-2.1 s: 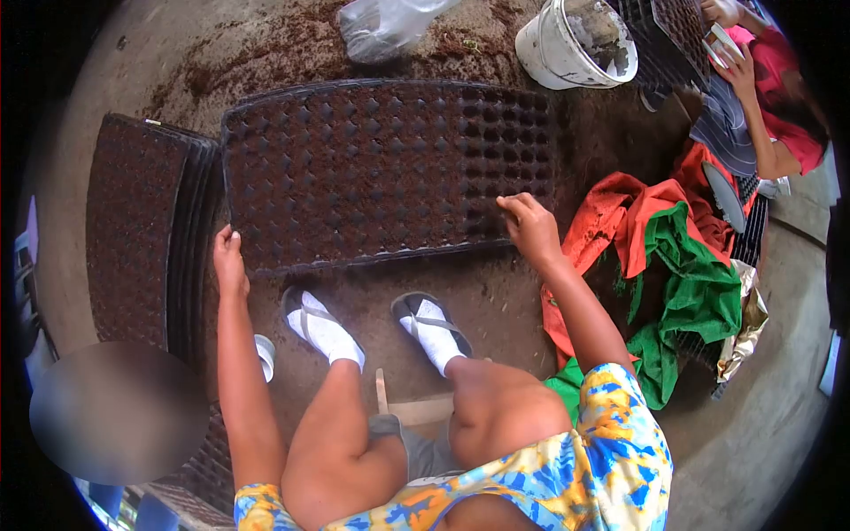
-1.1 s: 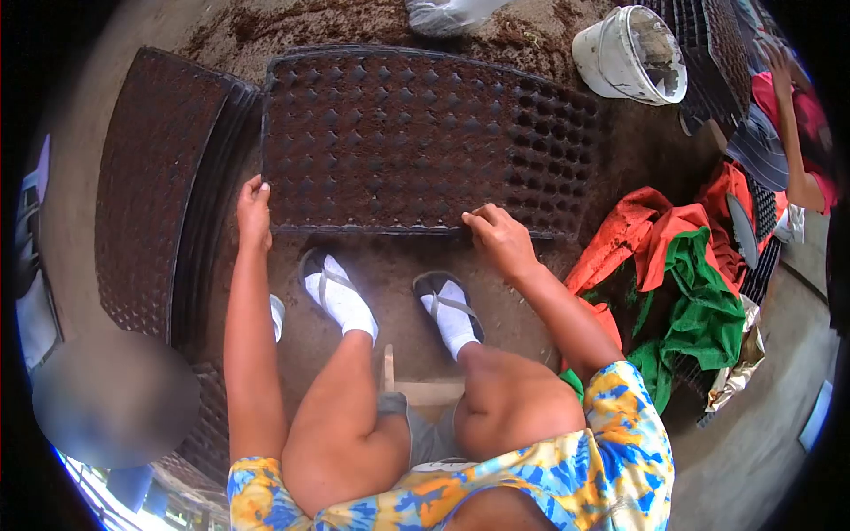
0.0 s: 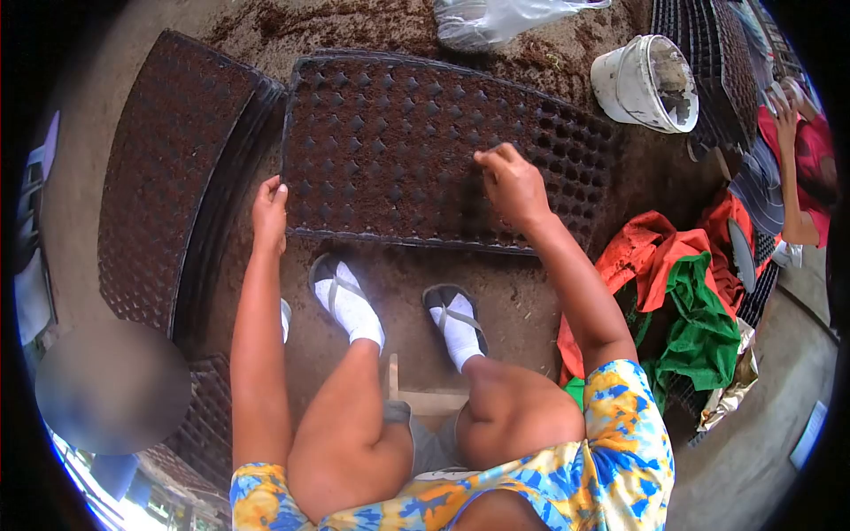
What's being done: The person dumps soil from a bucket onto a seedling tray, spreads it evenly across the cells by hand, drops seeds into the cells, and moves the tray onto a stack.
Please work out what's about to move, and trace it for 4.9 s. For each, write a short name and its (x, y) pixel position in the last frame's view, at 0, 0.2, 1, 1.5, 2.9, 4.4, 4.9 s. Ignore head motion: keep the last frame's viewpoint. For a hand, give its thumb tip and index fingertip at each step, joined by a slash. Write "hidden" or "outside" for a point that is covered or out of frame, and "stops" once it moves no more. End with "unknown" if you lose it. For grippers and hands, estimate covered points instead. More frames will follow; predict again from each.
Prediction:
small round brown soil-pressing tool: hidden hidden (527, 147) (530, 184) hidden hidden hidden
right hand: (489, 169)/(479, 156) (489, 153)/(479, 143) (528, 146)/(521, 131) (531, 177)/(525, 165) (504, 193)/(496, 184) (462, 196)/(454, 186) (463, 186)/(455, 176)

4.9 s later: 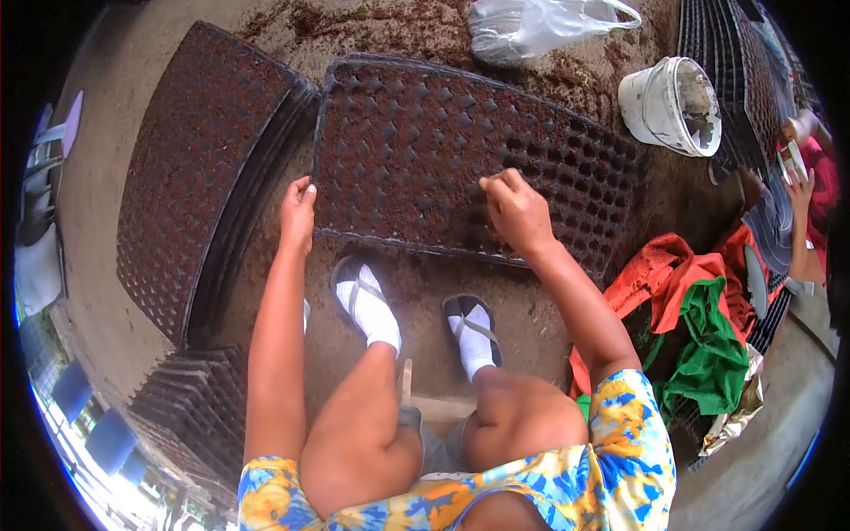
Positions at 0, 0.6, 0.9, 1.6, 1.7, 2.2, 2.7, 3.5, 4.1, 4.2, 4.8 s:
small round brown soil-pressing tool: hidden hidden hidden (517, 101) (523, 109) (535, 113) (544, 116) (541, 140) hidden hidden hidden
right hand: (491, 199)/(484, 189) (500, 155)/(494, 143) (495, 145)/(492, 133) (519, 97)/(517, 87) (522, 104)/(521, 92) (533, 109)/(533, 96) (546, 114)/(546, 102) (542, 136)/(541, 124) (487, 199)/(480, 188) (467, 242)/(456, 234) (431, 249)/(416, 235)

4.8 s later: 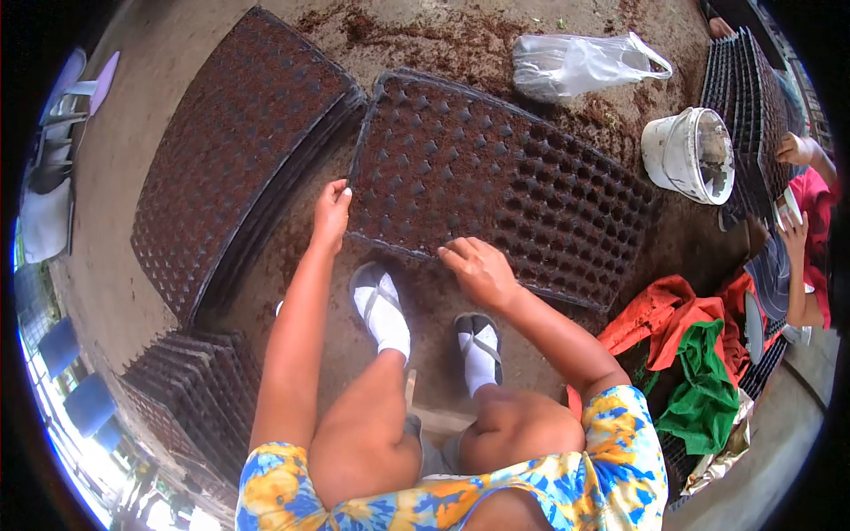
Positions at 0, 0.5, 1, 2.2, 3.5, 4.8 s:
right hand: (456, 265)/(445, 250) (446, 239)/(435, 223) (459, 193)/(451, 186) (500, 113)/(497, 103) (501, 185)/(500, 176) (471, 232)/(461, 220)

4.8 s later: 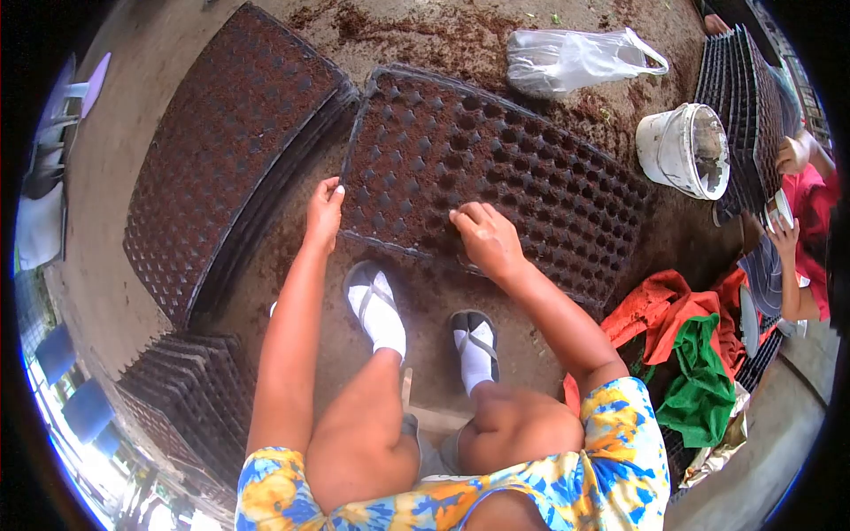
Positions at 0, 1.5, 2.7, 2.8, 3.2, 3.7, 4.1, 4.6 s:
left hand: (342, 187)/(341, 179) (339, 207)/(342, 205) stops
right hand: (466, 230)/(455, 218) (412, 256)/(404, 247) (405, 174)/(399, 169) (405, 163)/(401, 158) (420, 127)/(414, 122) (433, 89)/(427, 84) (446, 111)/(439, 104) (439, 151)/(431, 146)

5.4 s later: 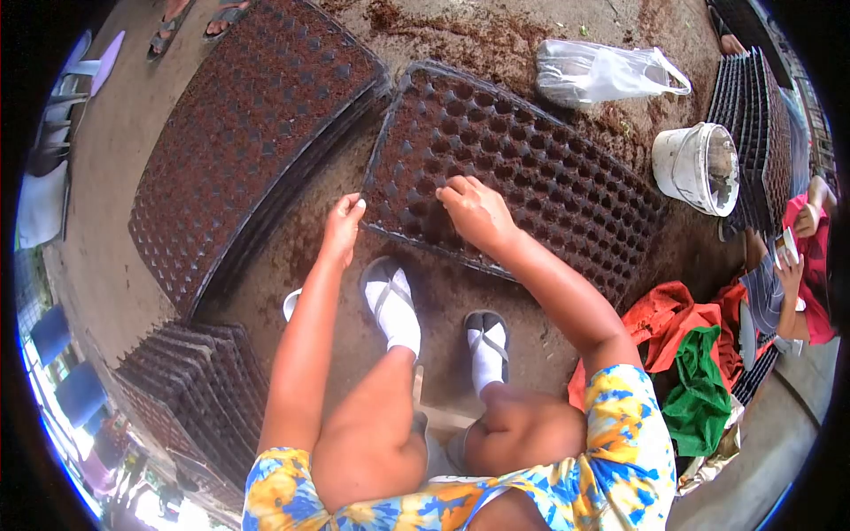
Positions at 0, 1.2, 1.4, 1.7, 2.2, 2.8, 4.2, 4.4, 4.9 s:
left hand: (362, 200)/(364, 197) (343, 188)/(362, 196) (341, 190)/(361, 198) (344, 190)/(361, 198) (343, 188)/(359, 197) (361, 199)/(365, 197) stops
right hand: (453, 208)/(446, 202) (371, 215)/(370, 208) (373, 197)/(373, 191) (383, 172)/(384, 167) (397, 130)/(394, 127) (419, 88)/(409, 83) (419, 152)/(415, 148) (411, 172)/(409, 170) (394, 216)/(392, 212)

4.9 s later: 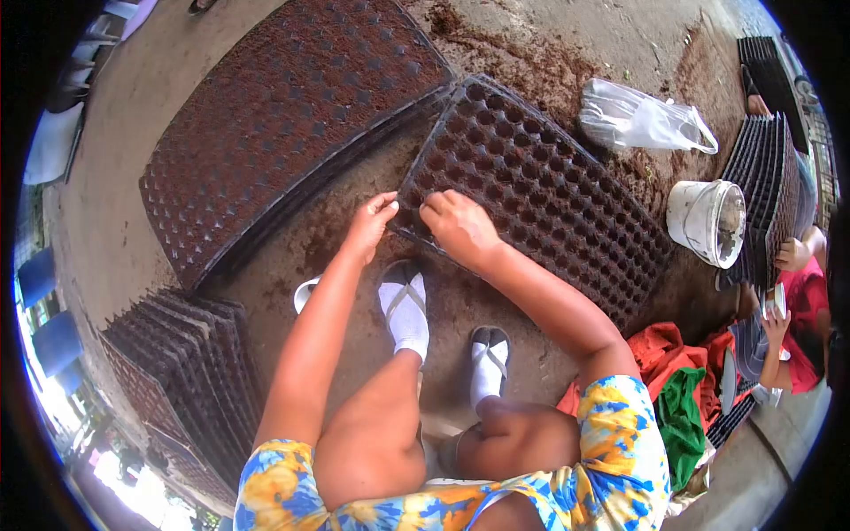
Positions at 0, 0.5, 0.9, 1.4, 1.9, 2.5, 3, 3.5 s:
black soil-filled seedling tray: (537, 198) (537, 198) (557, 215) (558, 219) (555, 185) (217, 134) (247, 127) (184, 186)
left hand: (398, 204)/(399, 196) (394, 189)/(389, 173) (419, 165)/(414, 162) (432, 172)/(426, 178) (317, 214)/(318, 222) (124, 265)/(129, 267) (151, 249)/(161, 253) (344, 236)/(335, 205)
right hand: (433, 223)/(432, 219) (529, 348)/(527, 344) (640, 307)/(657, 303) (665, 313)/(664, 314) (743, 284)/(741, 278) outside (486, 78)/(495, 53) (628, 262)/(632, 261)

